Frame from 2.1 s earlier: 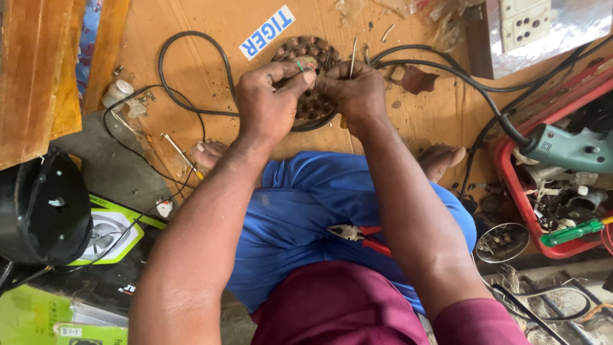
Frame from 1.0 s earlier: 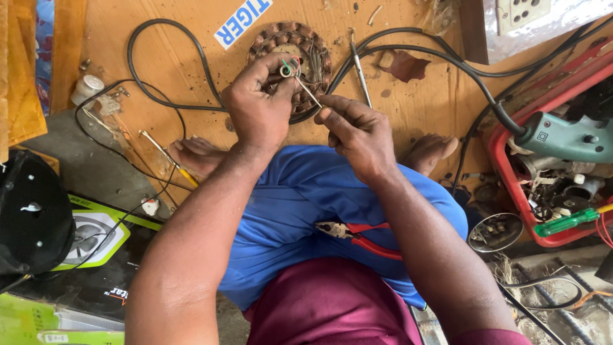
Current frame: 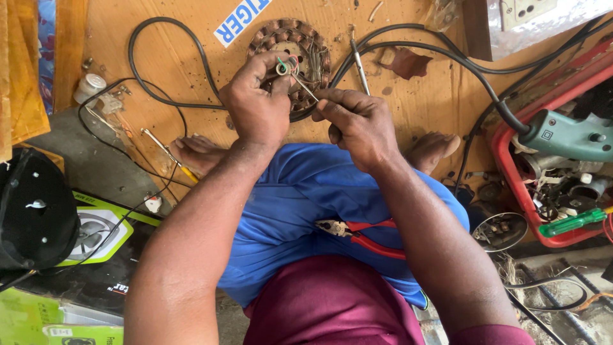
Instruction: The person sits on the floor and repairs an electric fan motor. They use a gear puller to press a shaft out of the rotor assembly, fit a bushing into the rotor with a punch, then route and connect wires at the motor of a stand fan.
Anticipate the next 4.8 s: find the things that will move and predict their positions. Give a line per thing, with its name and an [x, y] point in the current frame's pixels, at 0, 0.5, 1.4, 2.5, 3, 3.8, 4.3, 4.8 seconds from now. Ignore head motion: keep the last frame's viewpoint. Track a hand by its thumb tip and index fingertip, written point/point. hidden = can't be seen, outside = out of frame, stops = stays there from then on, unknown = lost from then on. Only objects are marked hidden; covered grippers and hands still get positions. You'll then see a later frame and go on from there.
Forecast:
yellow-handled screwdriver: [322, 104] [319, 108] [324, 106] [321, 105] [317, 107] [354, 76] [322, 88] [317, 95]
right hand: [323, 104]/[316, 98] [318, 102]/[308, 94] [327, 102]/[319, 98] [325, 97]/[316, 98] [319, 97]/[308, 95] [330, 96]/[341, 83] [299, 66]/[298, 62] [294, 75]/[290, 62]

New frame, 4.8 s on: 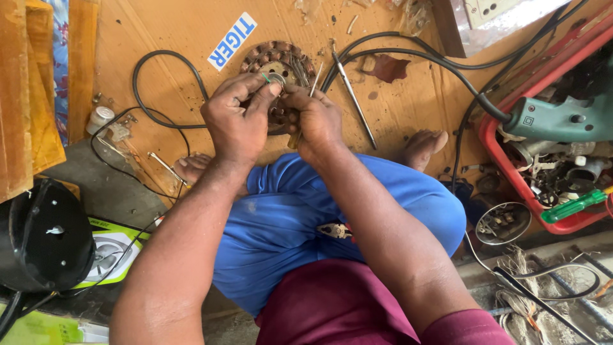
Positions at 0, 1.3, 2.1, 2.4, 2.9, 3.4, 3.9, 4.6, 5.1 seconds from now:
yellow-handled screwdriver: [307, 104] [313, 89] [312, 98] [315, 102] [312, 99] [312, 100] [309, 94] [315, 99] [312, 100]
small steel ball bearing: [275, 81] hidden hidden [285, 80] stops
left hand: [274, 87]/[264, 78] [281, 89]/[272, 81] [277, 90]/[275, 78] [278, 88]/[276, 75] [280, 92]/[278, 81] [283, 87]/[281, 77] [285, 93]/[282, 83] [283, 89]/[280, 80] [285, 94]/[282, 85]
right hand: [284, 89]/[280, 77] [279, 81]/[270, 69] [282, 75]/[277, 67] [287, 81]/[288, 75] [289, 84]/[285, 72] [294, 85]/[294, 74] [294, 84]/[289, 70] [296, 88]/[294, 77] [295, 95]/[287, 84]

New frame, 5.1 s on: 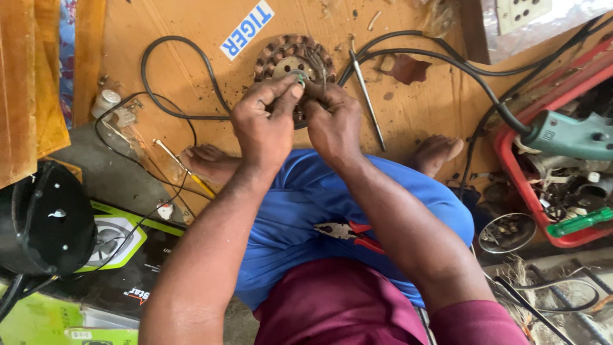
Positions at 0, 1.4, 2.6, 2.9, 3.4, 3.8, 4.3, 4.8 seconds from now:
round copper-wound stator with shaft: [294, 76] [293, 80] [293, 80] [291, 76] [287, 79] [318, 71] [326, 81] [245, 127]
yellow-handled screwdriver: [325, 98] [392, 87] [390, 108] [389, 114] stops
small steel ball bearing: [299, 79] [366, 50] [384, 57] hidden hidden hidden hidden hidden
left hand: [297, 89]/[294, 80] [263, 106]/[261, 83] [241, 133]/[247, 128] [238, 126]/[245, 121] [245, 130]/[251, 119] [252, 128]/[259, 119] [256, 128]/[263, 116] [256, 130]/[265, 121]
right hand: [307, 91]/[299, 79] [372, 52]/[371, 54] [373, 79]/[385, 54] [304, 82]/[316, 36] [311, 46]/[312, 18] [366, 6]/outside [389, 9]/outside outside/[366, 4]

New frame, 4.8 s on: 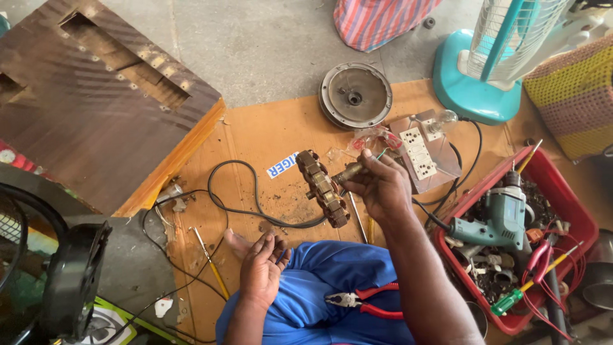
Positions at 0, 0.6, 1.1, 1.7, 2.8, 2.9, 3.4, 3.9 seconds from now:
round copper-wound stator with shaft: [324, 188] [382, 210] [391, 220] [392, 227] [394, 216] stops
round grey metal motor housing: [355, 96] [355, 96] [355, 96] [355, 96] [335, 124] [326, 136] [240, 181] [173, 251]
left hand: [268, 237]/[274, 232] [268, 237]/[272, 233] [265, 235]/[269, 233] [253, 237]/[256, 236] [288, 217]/[292, 221] [294, 211]/[297, 215] [311, 231]/[306, 221] [294, 250]/[291, 236]
right hand: [369, 152]/[362, 157] [396, 206]/[404, 201] [398, 218]/[407, 216] [406, 231]/[412, 221] [342, 142]/[342, 133] [336, 155]/[341, 138] [272, 190]/[268, 187] [203, 245]/[204, 226]

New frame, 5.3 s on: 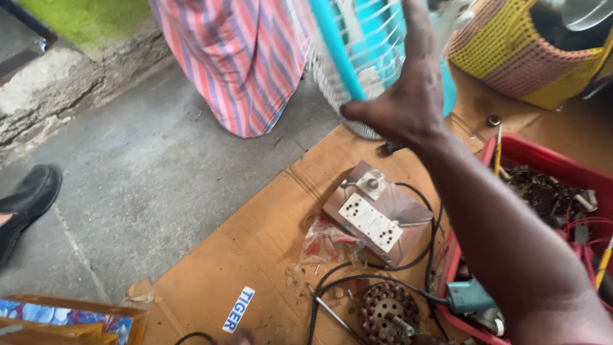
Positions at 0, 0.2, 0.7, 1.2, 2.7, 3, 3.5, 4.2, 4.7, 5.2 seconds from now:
turquoise fan with white cage: [369, 53] [351, 45] [294, 85] [229, 145] outside outside outside stops
left hand: [251, 283]/[231, 260] [252, 216]/[223, 181] [239, 132]/[208, 89] [136, 250]/[86, 193] outside outside [227, 340]/[233, 325] [204, 342]/[206, 327] outside/[203, 344] outside
right hand: [351, 104]/[412, 1] [359, 144]/[411, 34] [406, 127]/[377, 144] [337, 169]/[324, 176] [260, 333]/[252, 312] [253, 330]/[250, 317] outside [219, 306]/[212, 304] [210, 288]/[214, 275] [213, 282]/[206, 276]

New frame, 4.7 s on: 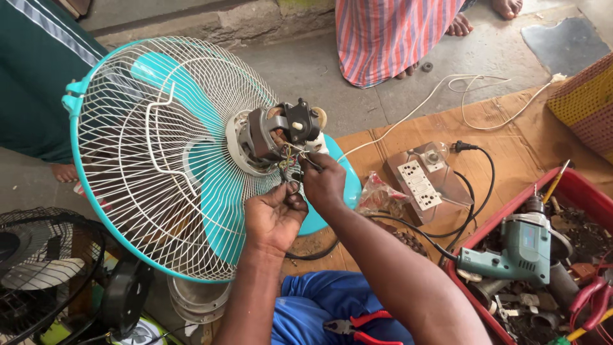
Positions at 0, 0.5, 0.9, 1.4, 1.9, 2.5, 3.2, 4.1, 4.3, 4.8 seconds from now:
left hand: [282, 185]/[288, 183] [279, 182]/[282, 182] [276, 178]/[280, 181] [283, 184]/[288, 185] [279, 186]/[288, 189] [285, 188]/[293, 190] [280, 186]/[289, 188] [294, 182]/[297, 175] [286, 176]/[288, 172] [305, 162]/[299, 155]
right hand: [301, 160]/[305, 157] [310, 151]/[304, 151] [312, 210]/[310, 229] [341, 166]/[330, 170] [316, 202]/[310, 211] [310, 221]/[317, 217] [329, 179]/[329, 182] [309, 167]/[298, 168] [316, 168]/[309, 168] [313, 165]/[308, 165]

